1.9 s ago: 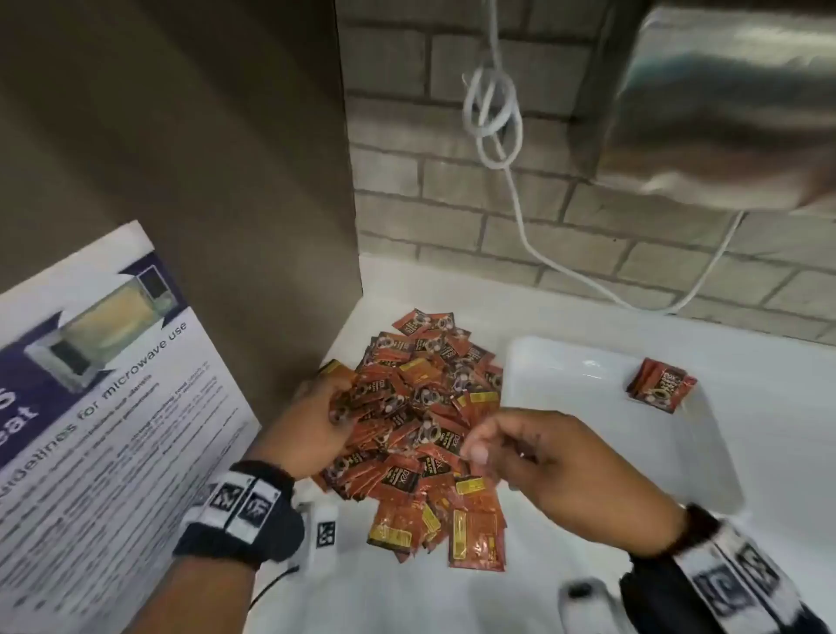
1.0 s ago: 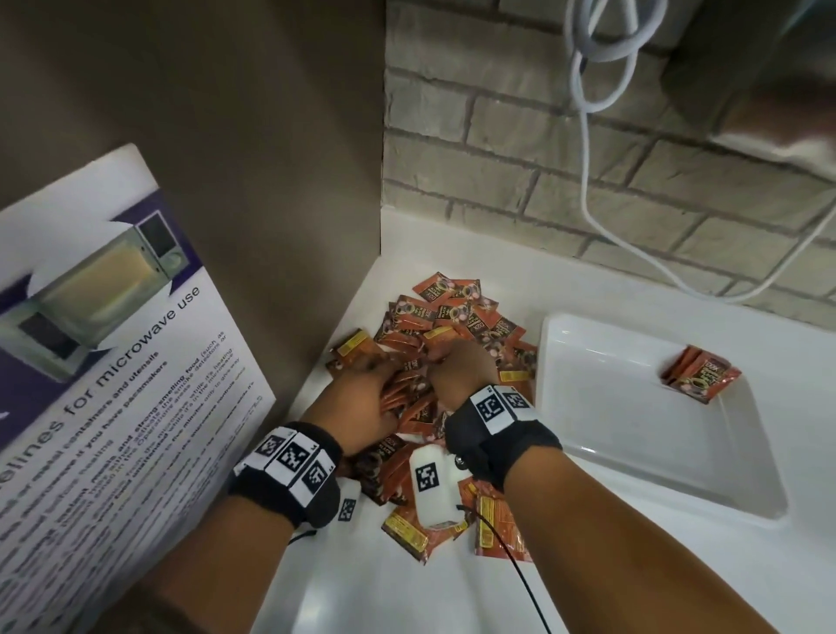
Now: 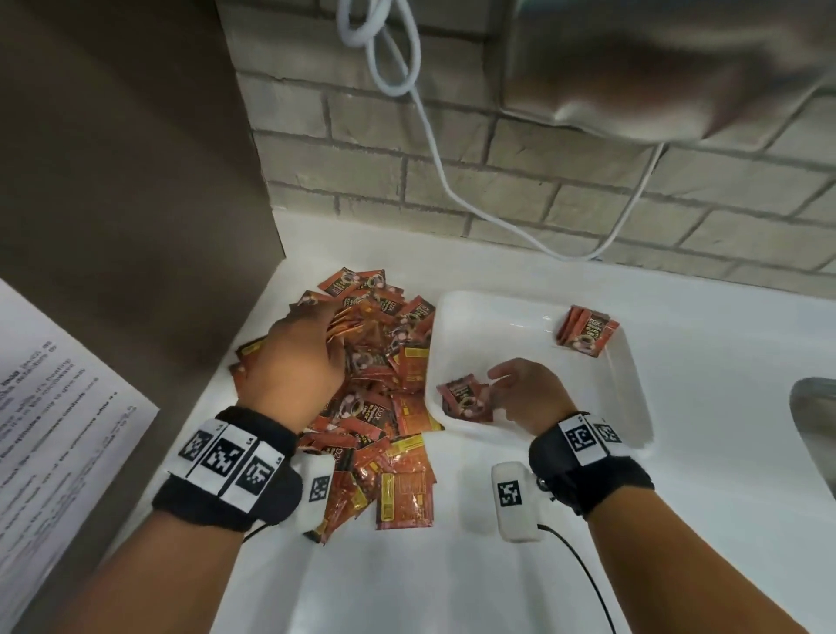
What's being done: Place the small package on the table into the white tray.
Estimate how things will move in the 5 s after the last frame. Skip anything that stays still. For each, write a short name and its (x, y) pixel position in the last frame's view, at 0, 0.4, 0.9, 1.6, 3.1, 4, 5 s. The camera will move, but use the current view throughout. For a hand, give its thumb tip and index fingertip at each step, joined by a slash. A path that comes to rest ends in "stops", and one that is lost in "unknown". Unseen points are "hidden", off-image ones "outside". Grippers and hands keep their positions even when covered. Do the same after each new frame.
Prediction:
bunch of orange coffee sachets: (350, 323) (473, 374) (460, 380) hidden hidden hidden hidden
bunch of orange coffee sachets: hidden hidden hidden (375, 302) (465, 278) (460, 369) hidden
bunch of orange coffee sachets: hidden hidden hidden (332, 287) (311, 306) (306, 304) (465, 336)
left hand: (339, 338)/(343, 303) (454, 388)/(474, 354) (431, 389)/(459, 359) (319, 315)/(310, 301) (292, 325)/(294, 313) (299, 333)/(294, 324) (460, 356)/(451, 302)
right hand: (485, 398)/(486, 385) (511, 328)/(486, 356) (486, 378)/(484, 372) (369, 297)/(380, 290) (469, 287)/(474, 277) (487, 369)/(493, 366) (474, 364)/(484, 355)

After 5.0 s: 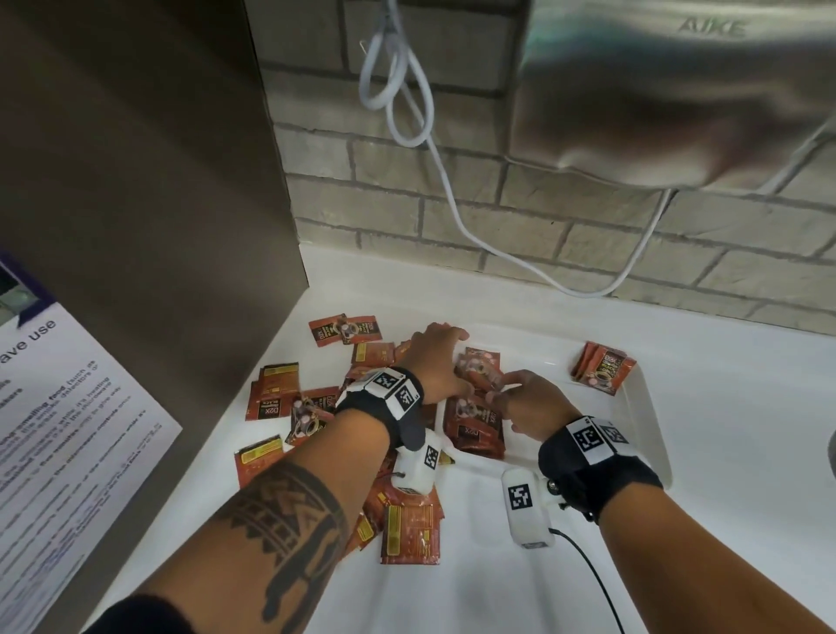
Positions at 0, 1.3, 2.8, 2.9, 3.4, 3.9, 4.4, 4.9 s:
bunch of orange coffee sachets: hidden (394, 375) (478, 419) stops
left hand: (470, 388)/(463, 335) (382, 405)/(376, 366) (353, 378)/(353, 356) (358, 366)/(357, 349) (489, 390)/(485, 361) (467, 354)/(475, 354) (436, 359)/(406, 326) (396, 336)/(389, 326)
right hand: (485, 396)/(495, 388) (411, 408)/(405, 357) (492, 407)/(495, 394) (493, 409)/(494, 392) (491, 402)/(497, 387) (487, 397)/(493, 397) (495, 380)/(510, 365) (450, 339)/(455, 339)

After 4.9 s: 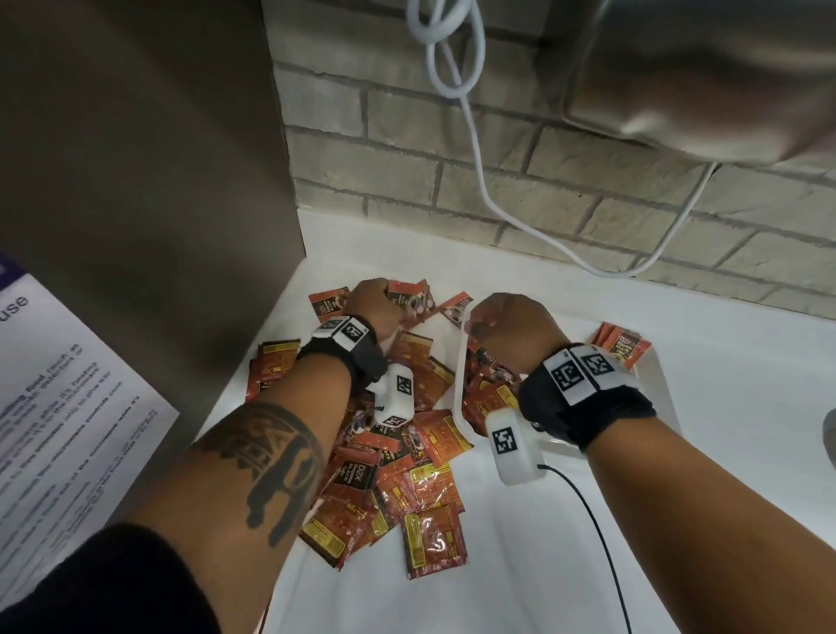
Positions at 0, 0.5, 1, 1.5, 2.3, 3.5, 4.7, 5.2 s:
bunch of orange coffee sachets: (410, 301) (350, 301) (369, 300) (369, 304) (368, 313) (370, 297) (558, 392) (518, 364)
bunch of orange coffee sachets: hidden hidden hidden hidden (379, 345) (424, 329) (572, 407) (561, 412)
left hand: (405, 312)/(397, 302) (336, 314)/(325, 305) (369, 303)/(326, 275) (361, 312)/(333, 289) (359, 325)/(355, 308) (391, 308)/(375, 297) (546, 402)/(564, 372) (517, 377)/(523, 359)
right hand: (471, 319)/(473, 318) (386, 326)/(413, 309) (379, 342)/(428, 310) (397, 356)/(408, 343) (364, 360)/(399, 325) (422, 328)/(424, 310) (574, 398)/(566, 367) (563, 383)/(556, 376)

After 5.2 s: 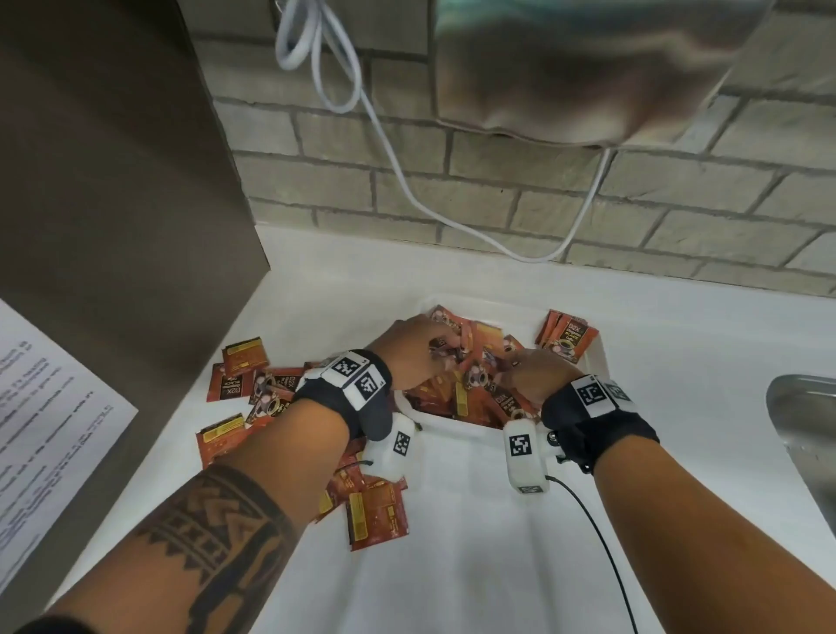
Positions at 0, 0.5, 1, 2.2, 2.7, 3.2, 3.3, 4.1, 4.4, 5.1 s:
bunch of orange coffee sachets: hidden (326, 384) (296, 383) (331, 321) (453, 373) (452, 391) (452, 391) hidden hidden hidden
bunch of orange coffee sachets: hidden hidden hidden hidden hidden hidden (380, 380) (387, 402) (369, 380) (248, 448)
left hand: (448, 360)/(457, 344) (269, 356)/(268, 329) (301, 412)/(261, 395) (316, 332)/(312, 306) (441, 382)/(441, 349) (395, 360)/(383, 335) (379, 379)/(363, 348) (383, 426)/(375, 370) (357, 390)/(363, 359) (251, 458)/(232, 406)
right hand: (500, 364)/(499, 360) (477, 358)/(482, 351) (298, 422)/(320, 356) (340, 325)/(358, 322) (474, 380)/(476, 371) (467, 388)/(482, 371) (466, 389)/(483, 369) (420, 386)/(423, 368) (370, 446)/(366, 443) (314, 421)/(312, 376)

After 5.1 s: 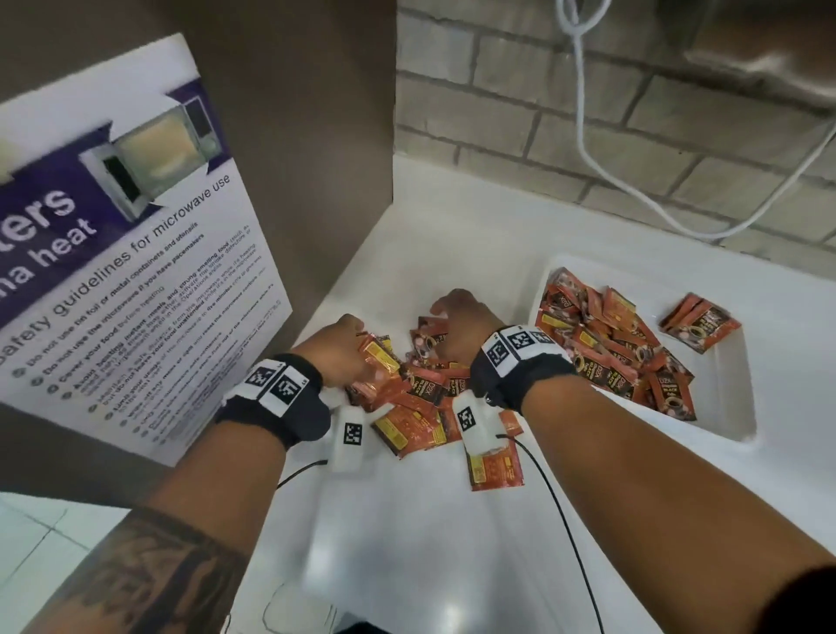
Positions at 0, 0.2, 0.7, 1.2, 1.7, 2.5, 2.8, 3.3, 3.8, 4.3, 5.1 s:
bunch of orange coffee sachets: (376, 366) (380, 365) (372, 343) (379, 335) (508, 264) (577, 355) (577, 355) (577, 355) (577, 355) hidden hidden
bunch of orange coffee sachets: (430, 336) (427, 335) (442, 301) (581, 300) (598, 318) hidden hidden hidden hidden hidden hidden
bunch of orange coffee sachets: hidden hidden hidden hidden hidden hidden hidden (462, 385) (480, 337) (560, 298) (547, 292)
bunch of orange coffee sachets: hidden hidden hidden (441, 326) (441, 326) (446, 330) (448, 332) (442, 345) (440, 332) (448, 332) (447, 335)
left hand: (382, 375)/(361, 325) (386, 374)/(355, 327) (377, 367)/(362, 322) (389, 350)/(376, 327) (523, 279)/(523, 267) (556, 333)/(536, 292) (452, 371)/(443, 293) (416, 402)/(453, 318) (423, 373)/(447, 310) (430, 395)/(447, 305) (440, 359)/(450, 326)
right hand: (437, 355)/(435, 313) (436, 353)/(430, 305) (441, 301)/(445, 291) (588, 293)/(586, 291) (624, 299)/(610, 312) (617, 332)/(609, 322) (517, 369)/(506, 349) (456, 411)/(462, 343) (483, 342)/(474, 326) (580, 295)/(601, 282) (452, 340)/(465, 324)

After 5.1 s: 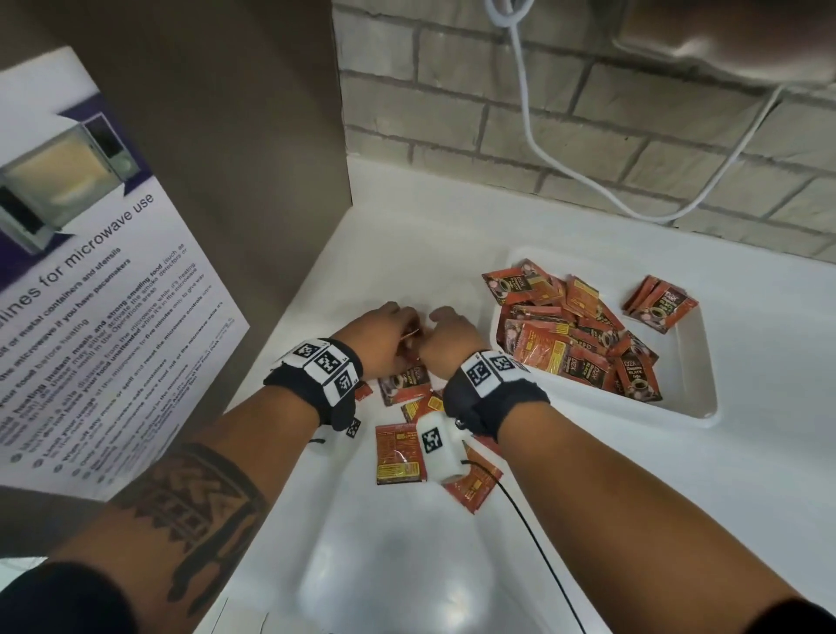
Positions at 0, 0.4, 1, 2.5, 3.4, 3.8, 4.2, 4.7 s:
bunch of orange coffee sachets: (413, 337) (421, 322) (542, 315) hidden hidden hidden hidden hidden
bunch of orange coffee sachets: (405, 383) (405, 383) (405, 383) (568, 331) (554, 355) stops
bunch of orange coffee sachets: (402, 447) (402, 447) (402, 447) (402, 447) (429, 397) (424, 389) (420, 385) (428, 374)
bunch of orange coffee sachets: (473, 481) (473, 481) (473, 481) (473, 481) (469, 436) (483, 438) (445, 432) (420, 434)
left hand: (408, 362)/(416, 328) (399, 330)/(409, 313) (356, 406)/(368, 356) (544, 345)/(550, 285) (415, 437)/(426, 364) (407, 420)/(431, 340) (413, 404)/(439, 345) (417, 385)/(423, 353)
right hand: (418, 341)/(432, 324) (433, 328)/(431, 310) (547, 316)/(558, 299) (596, 348)/(596, 330) (461, 460)/(480, 408) (478, 441)/(495, 430) (452, 447)/(452, 417) (421, 449)/(429, 400)

